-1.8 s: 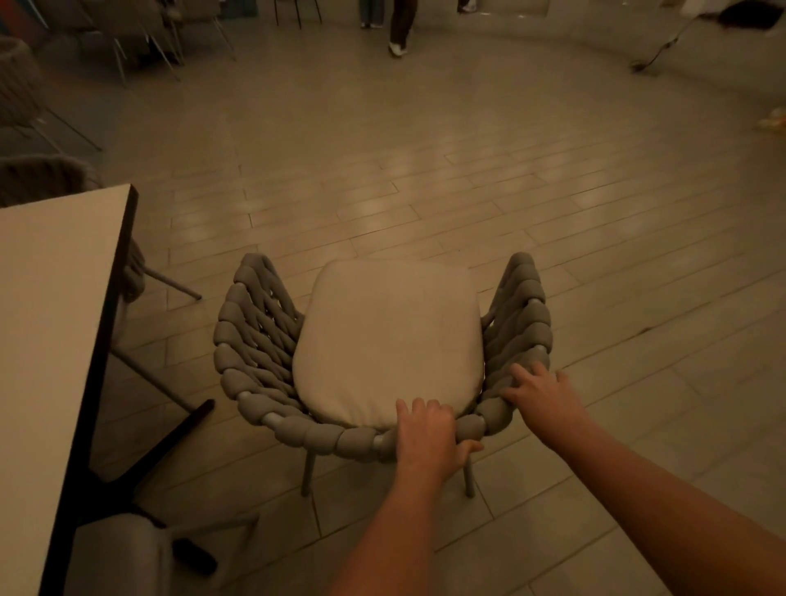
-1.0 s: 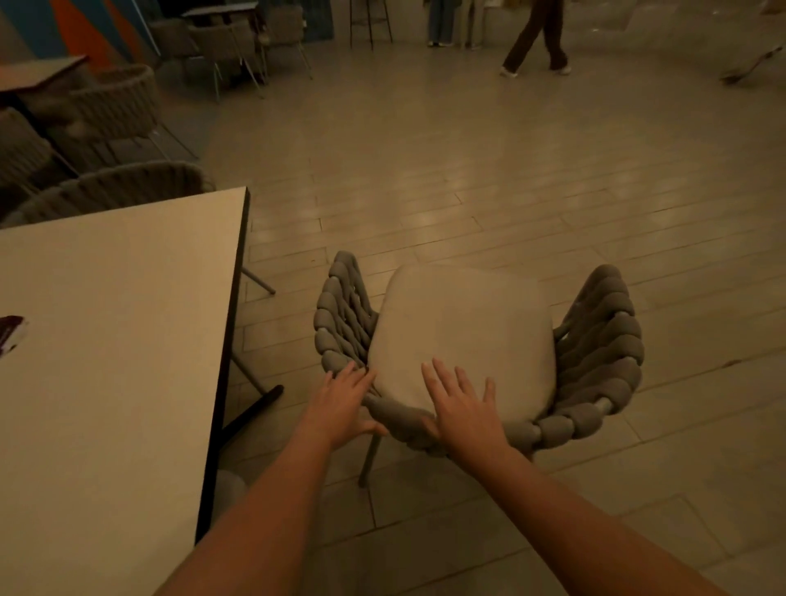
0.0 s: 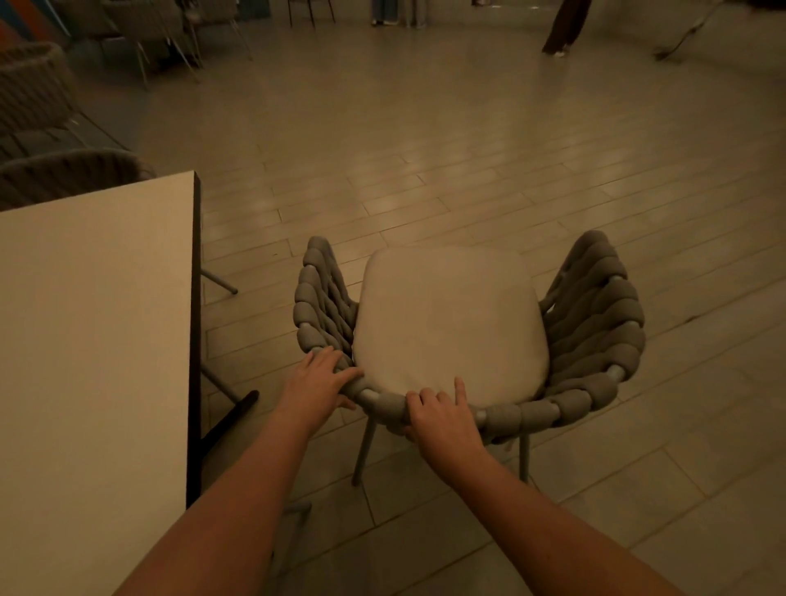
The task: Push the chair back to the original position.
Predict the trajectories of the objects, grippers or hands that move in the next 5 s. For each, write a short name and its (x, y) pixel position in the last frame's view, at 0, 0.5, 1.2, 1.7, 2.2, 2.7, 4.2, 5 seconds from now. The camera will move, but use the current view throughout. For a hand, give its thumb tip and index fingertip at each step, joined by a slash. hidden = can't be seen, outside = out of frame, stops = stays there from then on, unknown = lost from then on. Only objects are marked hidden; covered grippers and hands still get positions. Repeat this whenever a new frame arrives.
gray woven chair with beige cushion: (457, 337) (452, 345) (450, 373) (473, 387) (493, 367) (493, 350) (525, 331) (551, 329)
left hand: (357, 398)/(363, 361) (359, 424)/(363, 384) (403, 486)/(393, 442) (458, 510)/(436, 465) (526, 486)/(497, 450) (544, 459)/(514, 427) (647, 355)/(585, 307) (644, 369)/(579, 336)
right hand: (404, 419)/(411, 398) (420, 438)/(417, 417) (476, 489)/(464, 463) (542, 494)/(512, 472) (589, 459)/(557, 434) (596, 429)/(565, 402) (658, 354)/(637, 286) (650, 338)/(617, 315)

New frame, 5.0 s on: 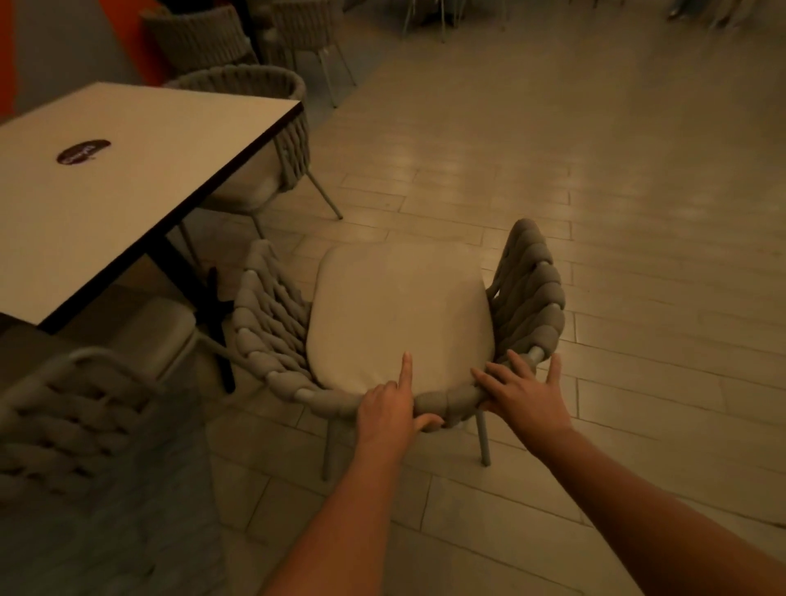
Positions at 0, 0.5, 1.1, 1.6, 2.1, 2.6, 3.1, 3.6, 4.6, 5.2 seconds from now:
gray woven chair with beige cushion: (400, 329) (402, 326) (406, 307) (408, 291) (409, 284) (405, 273) stops
left hand: (441, 411)/(402, 344) (446, 400)/(396, 338) (466, 363)/(416, 323) (480, 336)/(439, 318) (491, 318)/(450, 301) (493, 291)/(452, 273) (494, 286)/(457, 267) (406, 315)/(371, 276) (343, 312)/(333, 277) (340, 313)/(330, 288)
right hand: (479, 396)/(471, 359) (494, 393)/(477, 361) (510, 344)/(488, 323) (516, 316)/(496, 298) (522, 298)/(502, 283) (521, 270)/(501, 259) (502, 283)/(470, 255) (423, 297)/(406, 268) (349, 318)/(353, 294) (352, 322)/(356, 306)

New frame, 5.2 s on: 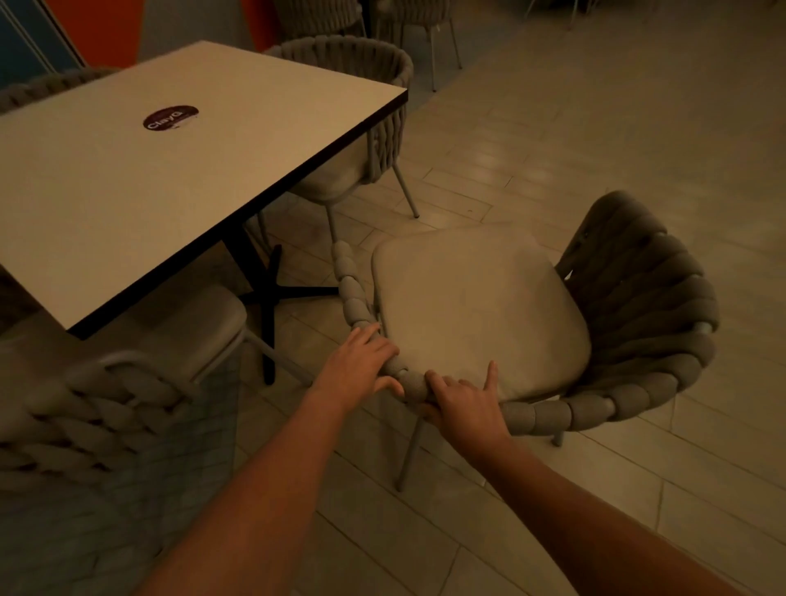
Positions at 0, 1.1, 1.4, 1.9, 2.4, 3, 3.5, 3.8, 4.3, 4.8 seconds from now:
gray woven chair with beige cushion: (494, 323) (446, 342) (445, 345) (445, 345) (439, 352) (439, 352) (439, 352) (439, 352) (439, 352) (451, 351)
left hand: (405, 384)/(399, 343) (414, 473)/(383, 430) (432, 496)/(395, 449) (444, 504)/(402, 442) (610, 486)/(534, 396) (627, 435)/(554, 362) (635, 398)/(557, 340) (649, 398)/(563, 348) (663, 417)/(577, 381) (626, 428)/(552, 396)
right hand: (419, 401)/(427, 376) (436, 478)/(424, 445) (456, 501)/(438, 462) (488, 495)/(463, 433) (625, 446)/(591, 378) (634, 391)/(603, 333) (627, 368)/(592, 318) (649, 380)/(607, 333) (662, 394)/(615, 349) (650, 386)/(619, 359)

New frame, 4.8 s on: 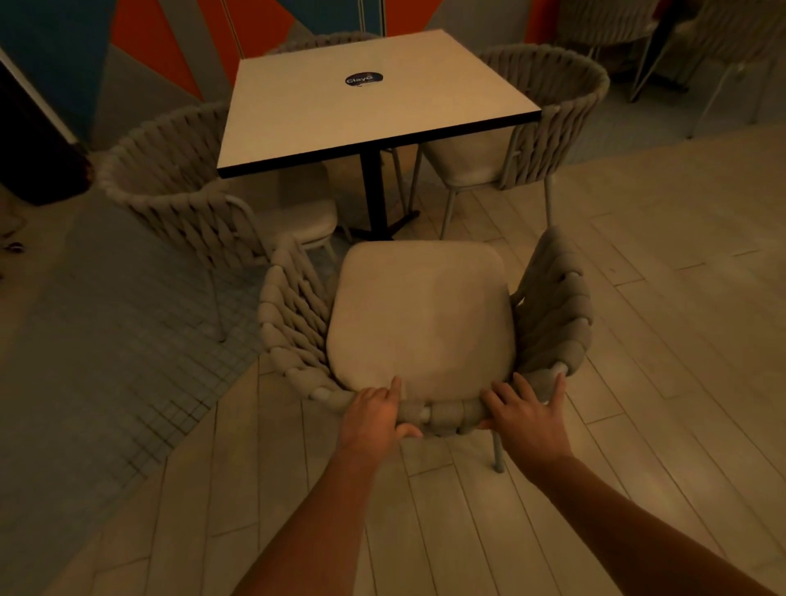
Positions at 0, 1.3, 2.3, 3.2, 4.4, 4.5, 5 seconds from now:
gray woven chair with beige cushion: (422, 332) (441, 291) (454, 277) (496, 258) (497, 255) (496, 253) (493, 242)
left hand: (423, 422)/(396, 364) (489, 353)/(449, 310) (501, 344)/(461, 299) (600, 297)/(547, 258) (584, 289)/(543, 257) (584, 285)/(543, 253) (580, 266)/(543, 235)
right hand: (480, 422)/(483, 393) (537, 340)/(526, 316) (539, 326)/(530, 295) (607, 267)/(589, 235) (591, 262)/(568, 246) (590, 258)/(567, 242) (586, 242)/(564, 227)

